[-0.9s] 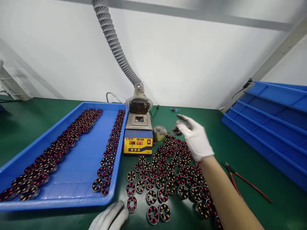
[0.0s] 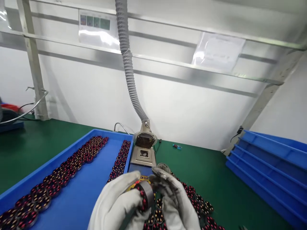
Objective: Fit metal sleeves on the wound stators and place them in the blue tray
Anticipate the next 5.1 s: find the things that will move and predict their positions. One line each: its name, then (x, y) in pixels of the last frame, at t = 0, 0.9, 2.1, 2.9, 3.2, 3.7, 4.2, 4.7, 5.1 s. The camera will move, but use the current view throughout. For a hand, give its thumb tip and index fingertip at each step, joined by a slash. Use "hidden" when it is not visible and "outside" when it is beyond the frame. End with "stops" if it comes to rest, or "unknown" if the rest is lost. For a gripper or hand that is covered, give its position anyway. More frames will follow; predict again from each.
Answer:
wound stator with metal sleeve: (144, 195) (143, 183) (147, 176) (141, 177) (140, 176) (142, 177) (144, 177) (143, 178) (140, 177)
right hand: (160, 196)/(155, 175) (149, 191)/(147, 180) (149, 177)/(143, 169) (143, 180)/(138, 173) (145, 179)/(142, 172) (142, 181)/(142, 173) (156, 176)/(145, 171) (153, 177)/(144, 173) (150, 179)/(142, 172)

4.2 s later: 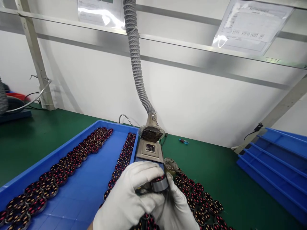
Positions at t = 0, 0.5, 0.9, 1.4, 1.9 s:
left hand: (156, 196)/(166, 173) (159, 196)/(163, 178) (142, 172)/(144, 168) (142, 173)/(143, 165) (148, 176)/(145, 160)
right hand: (169, 178)/(156, 170) (167, 178)/(154, 172) (163, 181)/(152, 171) (152, 183)/(162, 170) (152, 183)/(167, 185)

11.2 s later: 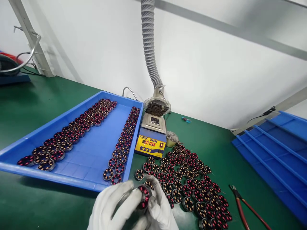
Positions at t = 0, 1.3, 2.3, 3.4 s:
right hand: (146, 199)/(142, 181) (165, 188)/(161, 178) (154, 201)/(149, 192) (152, 194)/(142, 180)

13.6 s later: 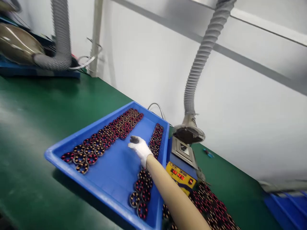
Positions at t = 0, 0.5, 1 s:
wound stator with metal sleeve: (134, 140) (126, 136) (126, 136)
wound stator with metal sleeve: hidden (164, 211) outside
right hand: (127, 144)/(129, 136) (164, 224)/(161, 212) outside

